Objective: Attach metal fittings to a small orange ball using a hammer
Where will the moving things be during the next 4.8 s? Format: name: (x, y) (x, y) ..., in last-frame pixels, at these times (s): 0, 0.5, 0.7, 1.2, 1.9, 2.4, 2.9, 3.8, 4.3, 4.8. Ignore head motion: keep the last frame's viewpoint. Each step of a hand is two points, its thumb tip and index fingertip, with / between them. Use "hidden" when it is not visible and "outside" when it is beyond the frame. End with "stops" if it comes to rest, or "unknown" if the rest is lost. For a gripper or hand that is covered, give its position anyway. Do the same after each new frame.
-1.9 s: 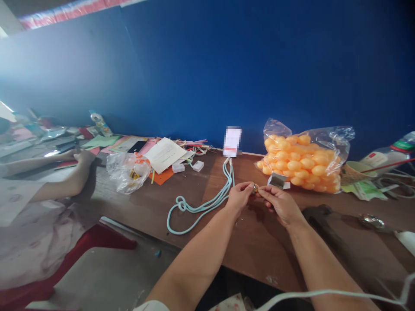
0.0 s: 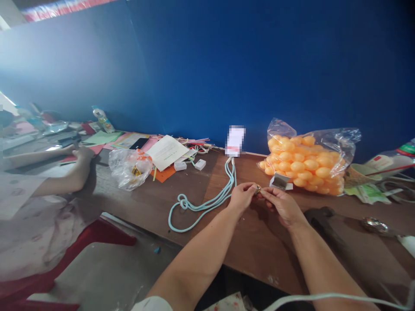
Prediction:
claw hammer: (333, 236) (333, 236) (333, 236) (333, 236) (333, 236) (333, 236) (333, 236) (333, 236) (333, 236) (321, 222)
right hand: (261, 191)/(260, 192) (260, 191)/(260, 192) (260, 191)/(260, 193) (260, 191)/(261, 193) (259, 191)/(260, 193) (258, 191)/(260, 193) (257, 191)/(261, 191) (259, 189)/(256, 189) (276, 183)/(276, 179) unknown

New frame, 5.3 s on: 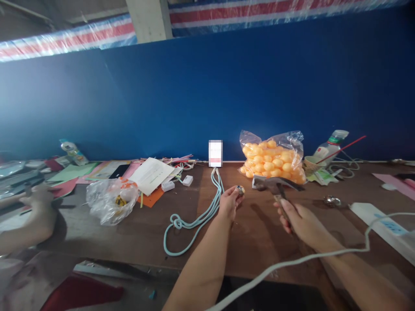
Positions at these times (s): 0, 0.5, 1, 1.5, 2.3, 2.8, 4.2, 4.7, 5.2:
claw hammer: (283, 199) (262, 199) (262, 198) (260, 199) (265, 198) (296, 222) (299, 228) stops
right hand: (282, 201)/(276, 208) (260, 205)/(261, 213) (260, 207)/(261, 213) (259, 206)/(261, 214) (264, 208)/(265, 215) (297, 225)/(301, 224) (248, 189)/(243, 185) stops

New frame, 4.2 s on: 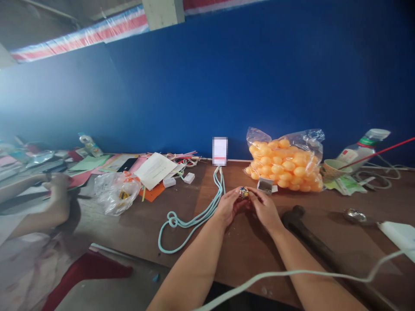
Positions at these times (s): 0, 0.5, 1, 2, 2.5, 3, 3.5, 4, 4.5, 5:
small open box of nails: (266, 186) (266, 186) (266, 186) (266, 186) (266, 186) (262, 186) (259, 187) (260, 187) (258, 194) (250, 191)
left hand: (241, 190)/(245, 188) (245, 194)/(248, 190) (247, 194)/(248, 192) (248, 195)/(249, 192) (242, 190)/(242, 191) stops
right hand: (249, 193)/(245, 188) (249, 193)/(245, 190) (248, 193)/(244, 190) (249, 193)/(246, 190) (271, 177)/(270, 177) (268, 188)/(270, 187) (267, 193)/(266, 192) (268, 192)/(269, 197) (273, 192)/(273, 194) (265, 194)/(265, 198)

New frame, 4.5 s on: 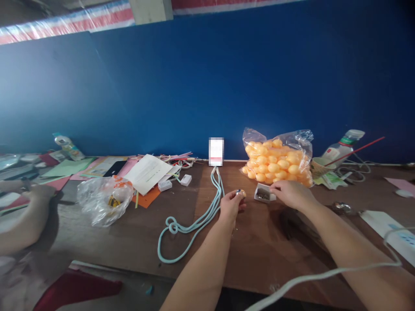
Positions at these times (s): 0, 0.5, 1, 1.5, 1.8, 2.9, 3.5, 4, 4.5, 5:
right hand: (271, 190)/(270, 192) (262, 193)/(263, 196) (261, 193)/(261, 196) (262, 189)/(263, 193) (254, 187)/(253, 190) (249, 192)/(249, 193) (251, 192)/(251, 191) (251, 193)/(251, 194) stops

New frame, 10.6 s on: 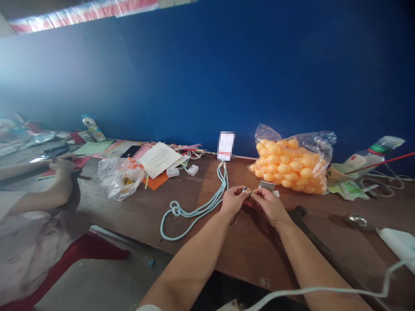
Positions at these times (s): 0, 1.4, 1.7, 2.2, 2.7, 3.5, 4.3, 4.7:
claw hammer: (315, 241) (315, 241) (315, 241) (315, 241) (315, 241) hidden (274, 210) (272, 210)

